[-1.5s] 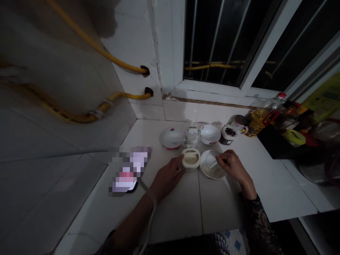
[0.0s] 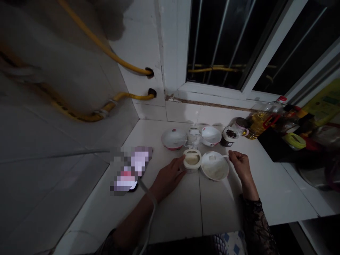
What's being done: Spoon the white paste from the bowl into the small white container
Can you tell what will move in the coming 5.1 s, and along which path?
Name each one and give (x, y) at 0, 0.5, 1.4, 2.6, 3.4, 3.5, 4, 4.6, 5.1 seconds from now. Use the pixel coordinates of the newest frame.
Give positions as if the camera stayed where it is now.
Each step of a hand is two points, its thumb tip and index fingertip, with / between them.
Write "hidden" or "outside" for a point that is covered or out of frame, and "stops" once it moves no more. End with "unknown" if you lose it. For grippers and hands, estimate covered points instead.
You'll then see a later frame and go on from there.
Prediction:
small white plastic spoon: (219, 157) (201, 161) (214, 165) (198, 164) (213, 167) (213, 166) (216, 163) stops
right hand: (228, 150)/(232, 161) (209, 158)/(209, 165) (219, 156)/(225, 167) (204, 162)/(206, 167) (217, 159)/(225, 169) (219, 158)/(227, 168) (224, 155)/(228, 166) (219, 156)/(225, 167) (224, 154)/(228, 165)

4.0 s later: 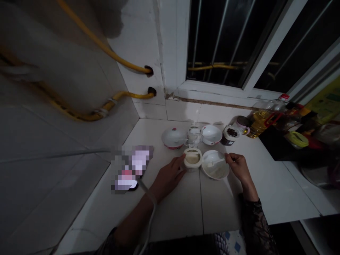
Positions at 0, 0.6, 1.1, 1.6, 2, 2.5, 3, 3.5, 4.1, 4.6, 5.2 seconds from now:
small white plastic spoon: (217, 162) (215, 162) (217, 161) (198, 161) (212, 157) (211, 162) (213, 165) (217, 162) (219, 160) (204, 158) (227, 161)
right hand: (224, 154)/(229, 165) (220, 155)/(226, 166) (225, 153)/(229, 164) (209, 159)/(209, 166) (224, 156)/(222, 163) (217, 158)/(216, 162) (218, 158)/(220, 166) (224, 153)/(226, 165) (227, 152)/(228, 164) (214, 155)/(212, 162) (231, 153)/(234, 163)

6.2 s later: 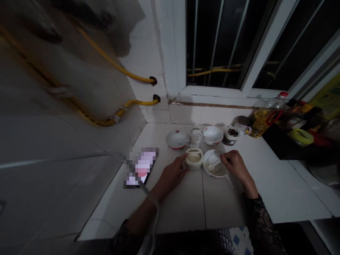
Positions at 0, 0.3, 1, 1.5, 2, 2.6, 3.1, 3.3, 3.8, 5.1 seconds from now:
small white plastic spoon: (216, 164) (220, 161) (210, 151) (215, 152) (214, 163) (219, 160) (218, 156) (212, 152) (205, 155) (214, 163)
right hand: (220, 155)/(227, 165) (227, 153)/(233, 163) (219, 149)/(219, 157) (225, 149)/(224, 156) (217, 153)/(221, 164) (226, 151)/(228, 161) (226, 148)/(229, 159) (223, 147)/(221, 157) (216, 152)/(215, 159) (219, 155)/(222, 165)

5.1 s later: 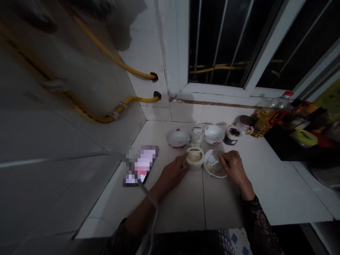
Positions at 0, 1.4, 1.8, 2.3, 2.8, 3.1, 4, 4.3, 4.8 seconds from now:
small white plastic spoon: (215, 163) (218, 161) (220, 159) (213, 151) (220, 152) (220, 164) (220, 160) (220, 160) (218, 152)
right hand: (220, 155)/(223, 164) (223, 153)/(225, 165) (226, 151)/(229, 163) (224, 149)/(221, 158) (231, 149)/(231, 159) (225, 154)/(228, 165) (228, 151)/(232, 162) (228, 151)/(232, 162) (228, 146)/(228, 158)

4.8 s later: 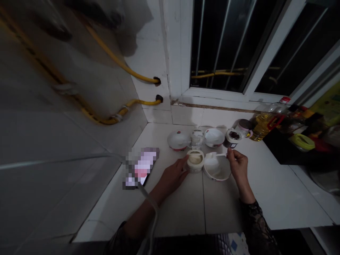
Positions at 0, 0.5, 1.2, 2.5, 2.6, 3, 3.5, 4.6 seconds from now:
small white plastic spoon: (218, 154) (212, 156) (218, 164) (221, 162) (221, 162) (219, 159) (205, 160) (219, 164)
right hand: (228, 149)/(228, 160) (222, 153)/(221, 162) (222, 158)/(224, 164) (228, 153)/(232, 165) (228, 153)/(232, 165) (228, 151)/(230, 163) (211, 158)/(212, 163) (226, 155)/(231, 167)

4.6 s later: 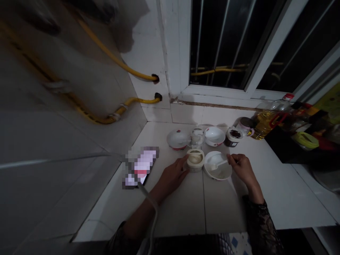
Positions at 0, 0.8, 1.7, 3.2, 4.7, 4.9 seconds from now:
small white plastic spoon: (220, 164) (221, 160) (219, 156) (220, 162) (217, 151) (205, 157)
right hand: (227, 154)/(232, 167) (228, 152)/(231, 164) (227, 151)/(228, 159) (227, 153)/(230, 165) (227, 147)/(226, 157) (213, 155)/(214, 162)

